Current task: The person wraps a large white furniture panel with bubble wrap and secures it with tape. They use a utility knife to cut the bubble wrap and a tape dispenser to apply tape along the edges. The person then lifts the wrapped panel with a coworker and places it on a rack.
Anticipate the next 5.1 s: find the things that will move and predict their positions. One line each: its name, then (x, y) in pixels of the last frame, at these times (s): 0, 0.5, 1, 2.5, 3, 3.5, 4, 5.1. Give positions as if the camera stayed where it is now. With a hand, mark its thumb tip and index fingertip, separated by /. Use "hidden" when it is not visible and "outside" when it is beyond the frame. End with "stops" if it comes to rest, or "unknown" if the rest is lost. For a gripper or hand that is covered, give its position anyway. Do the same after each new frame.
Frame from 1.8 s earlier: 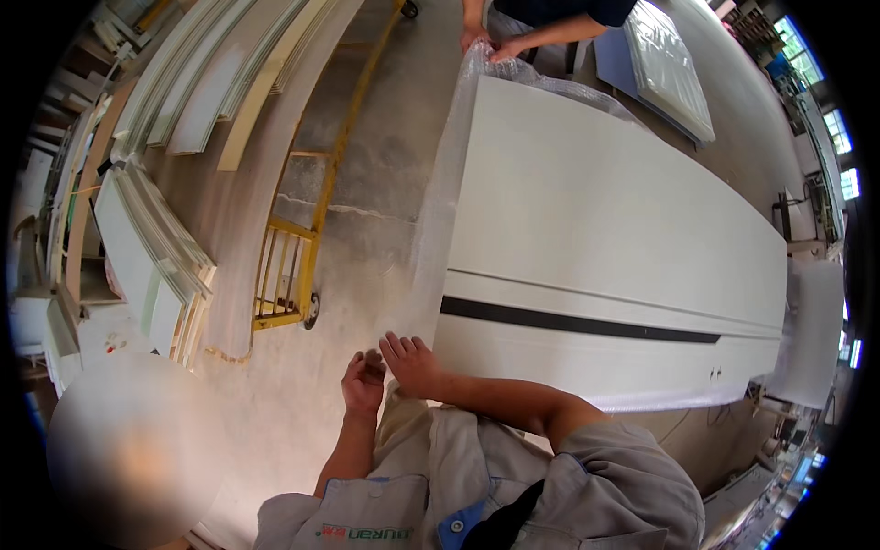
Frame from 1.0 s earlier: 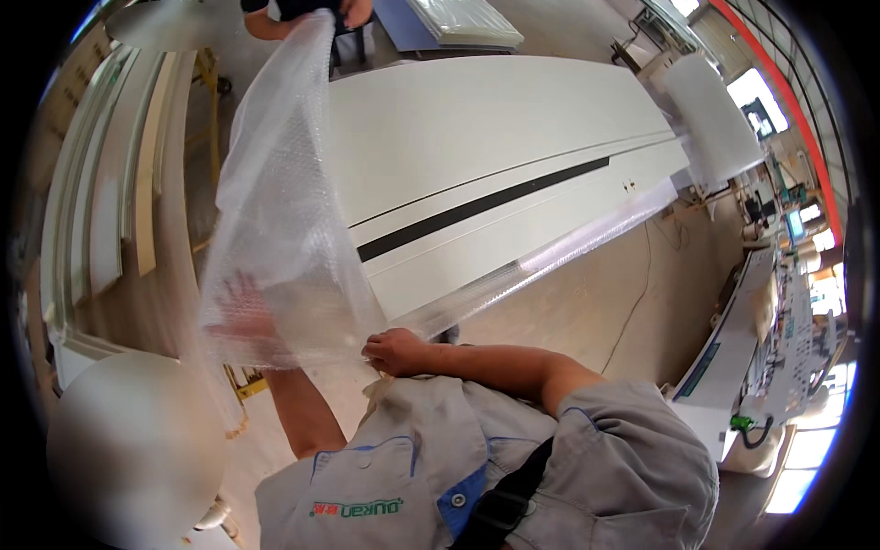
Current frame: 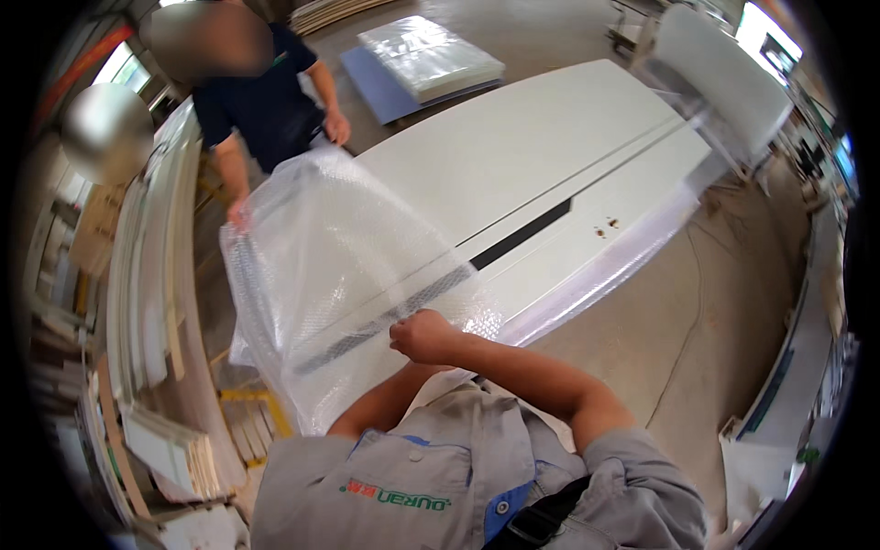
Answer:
bubble wrap sheet: (351, 268) (479, 167) (585, 187) (601, 168) (613, 149) stops
yellow utility knife: hidden hidden hidden hidden (747, 181) (747, 181) hidden (693, 163)
left hand: (456, 339)/(459, 334) (548, 113)/(532, 83) (674, 225)/(668, 206) (686, 203)/(677, 194) (677, 183)/(664, 165) (727, 201)/(719, 188) (709, 234)/(699, 238) (719, 150)/(721, 155)
right hand: (395, 349)/(404, 340) (602, 254)/(594, 260) (707, 264)/(700, 268) (677, 150)/(677, 152) (745, 210)/(746, 213) (744, 206)/(745, 210) (742, 194)/(743, 195) (761, 83)/(761, 73)

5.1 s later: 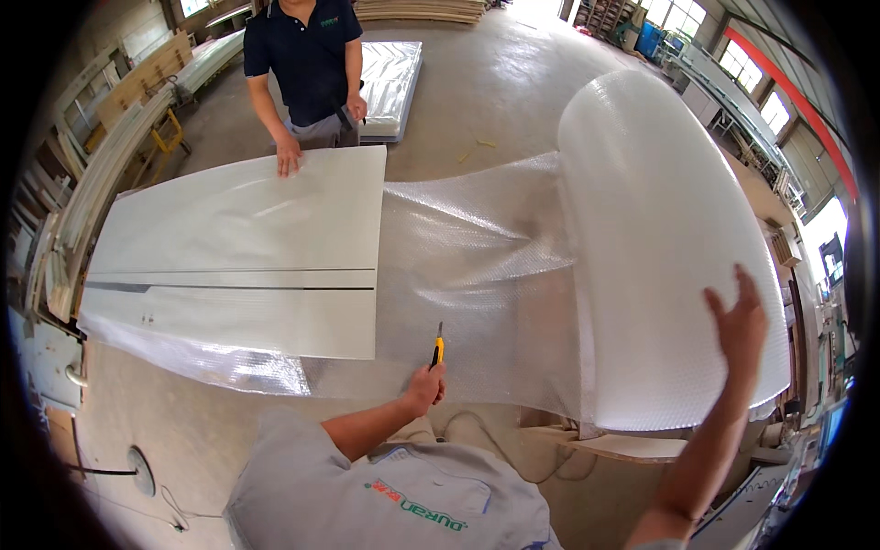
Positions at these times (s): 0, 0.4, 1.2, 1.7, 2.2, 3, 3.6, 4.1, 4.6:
yellow utility knife: (439, 349) (457, 286) (481, 204) (477, 191) (482, 188) (470, 180) (461, 180) (478, 179) (465, 404)
large bubble wrap roll: (667, 254) (660, 243) (635, 197) hidden hidden (633, 195) (630, 197) (632, 200) (653, 263)
left hand: (442, 366)/(443, 376) (454, 289)/(458, 301) (484, 198)/(486, 209) (481, 188)/(484, 200) (484, 187)/(485, 199) (475, 183)/(475, 196) (463, 183)/(462, 196) (482, 182)/(483, 194) (468, 411)/(464, 424)
right hand: (710, 295)/(738, 266) (703, 314)/(754, 284) (651, 311)/(701, 277) unknown

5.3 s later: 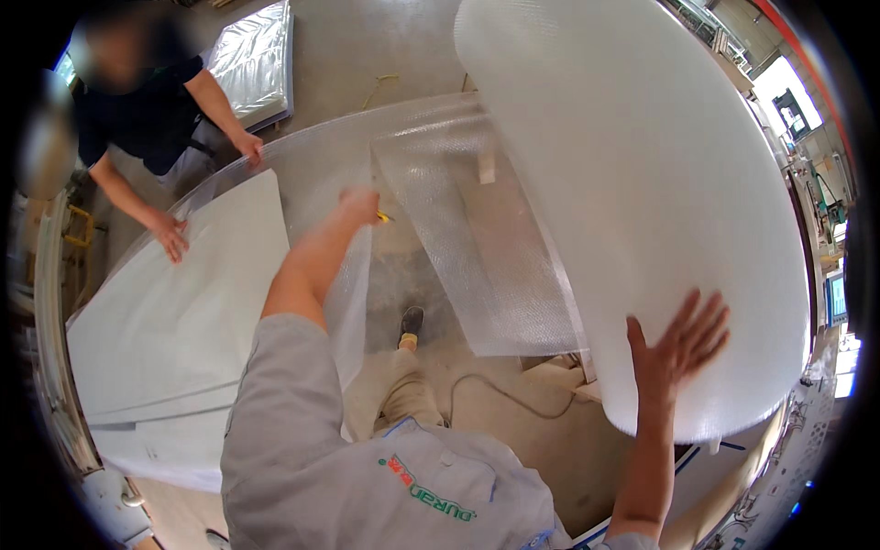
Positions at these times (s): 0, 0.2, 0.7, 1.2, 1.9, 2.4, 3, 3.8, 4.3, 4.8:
bubble wrap sheet: (172, 337) (172, 337) (172, 337) (172, 337) (172, 337) (235, 371) (227, 398) (252, 381) (238, 403) (219, 384)
yellow utility knife: (382, 217) (372, 169) (357, 41) (525, 396) (500, 385) stops
large bubble wrap roll: (653, 206) (624, 162) (575, 261) stops
left hand: (379, 225)/(370, 213) (360, 163)/(362, 152) (353, 51)/(343, 50) (525, 425)/(521, 409) (307, 446)/(305, 437) (302, 441)/(303, 437) (360, 450)/(361, 444) (380, 462)/(386, 461) (381, 478)/(389, 476) (263, 417)/(239, 403)
right hand: (639, 318)/(702, 290) (640, 329)/(704, 307) (540, 391)/(571, 371) (533, 375)/(534, 373) (535, 396)/(543, 385) (466, 461)/(475, 450) (412, 385)/(424, 384) (410, 404)/(379, 418) (428, 445)/(417, 429) (314, 480)/(305, 469)

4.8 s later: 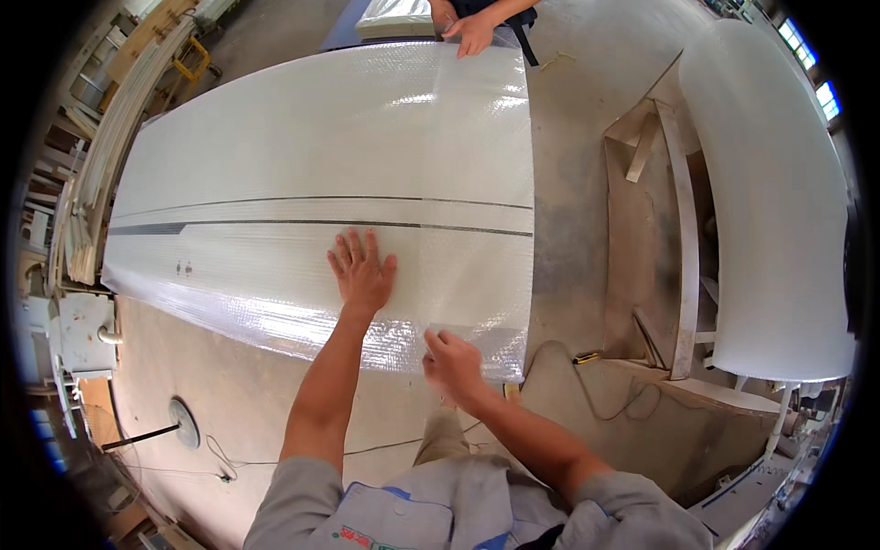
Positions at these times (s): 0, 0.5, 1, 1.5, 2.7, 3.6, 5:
orange tape dispenser: hidden hidden hidden hidden (300, 296) (302, 348) (338, 197)
left hand: (391, 258)/(367, 231) (436, 273)/(391, 232) (425, 270)/(388, 230) (440, 280)/(426, 237) (428, 264)/(449, 245) (419, 284)/(441, 264) (410, 303)/(424, 284)
right hand: (433, 354)/(430, 334) (430, 389)/(430, 372) (489, 320)/(524, 307) (520, 395)/(536, 393) (288, 349)/(298, 350) (287, 335)/(298, 333) (345, 231)/(343, 207)

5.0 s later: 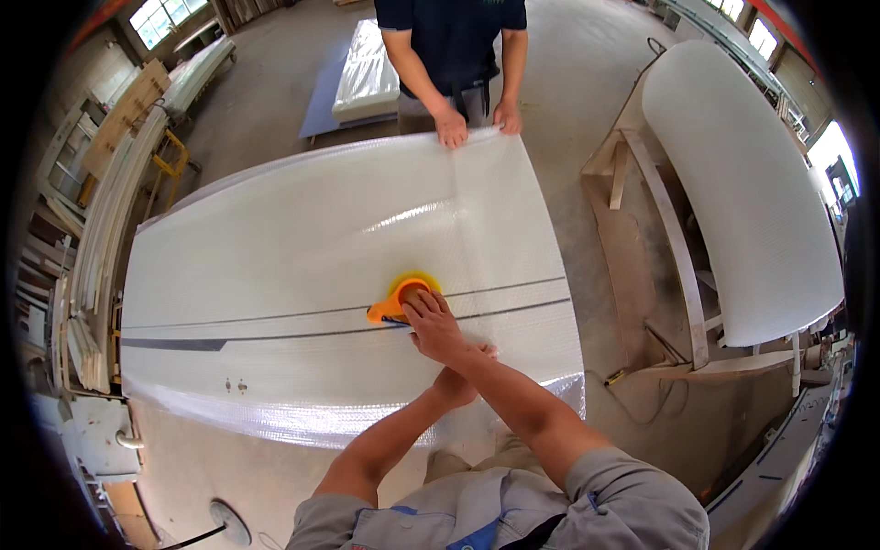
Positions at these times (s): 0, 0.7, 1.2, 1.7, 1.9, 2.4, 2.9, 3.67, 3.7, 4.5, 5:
bubble wrap sheet: (357, 282) (389, 318) (406, 319) (395, 323) (384, 327) (384, 327) (384, 327) (402, 307) stops
left hand: (486, 375)/(493, 356) (510, 392)/(490, 361) (495, 392)/(492, 351) (471, 393)/(486, 354) (444, 400)/(446, 353) (473, 403)/(477, 358) (483, 400)/(493, 365) (477, 402)/(496, 392) stops
right hand: (417, 328)/(411, 308) (568, 390)/(555, 386) (544, 403)/(552, 403) (497, 367)/(507, 339) (491, 375)/(500, 344) (505, 403)/(518, 375) (517, 389)/(511, 380) (569, 400)/(558, 398) (563, 397)/(554, 396) (523, 419)/(525, 415) (524, 392)/(529, 387)

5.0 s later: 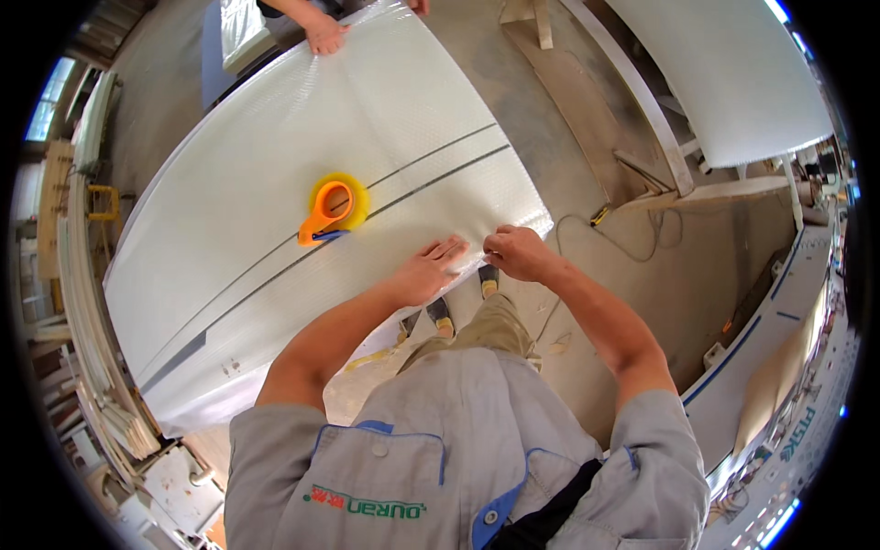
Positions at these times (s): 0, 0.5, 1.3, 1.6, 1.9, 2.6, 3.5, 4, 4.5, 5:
bubble wrap sheet: (330, 220) (305, 223) (289, 199) (292, 199) (294, 202) (277, 206) (271, 204) (273, 203) (230, 167) (230, 167)
orange tape dispenser: (334, 208) (334, 208) (334, 208) (334, 208) (334, 208) (334, 208) (327, 210) (324, 185) (344, 66) (343, 73)
left hand: (448, 280)/(459, 269) (438, 271)/(427, 272) (446, 266)/(432, 275) (447, 270)/(430, 280) (450, 270)/(431, 278) (450, 266)/(436, 273) (445, 264)/(439, 264) (441, 261)/(436, 263) (297, 101)/(265, 58) (323, 122)/(321, 96)
right hand: (490, 259)/(493, 253) (474, 238)/(482, 234) (526, 234)/(527, 228) (524, 238)/(527, 226) (527, 235)/(523, 221) (455, 194)/(464, 188) (345, 230)/(330, 211) (341, 207)/(350, 195) (373, 104)/(361, 79) (385, 121)/(374, 99)

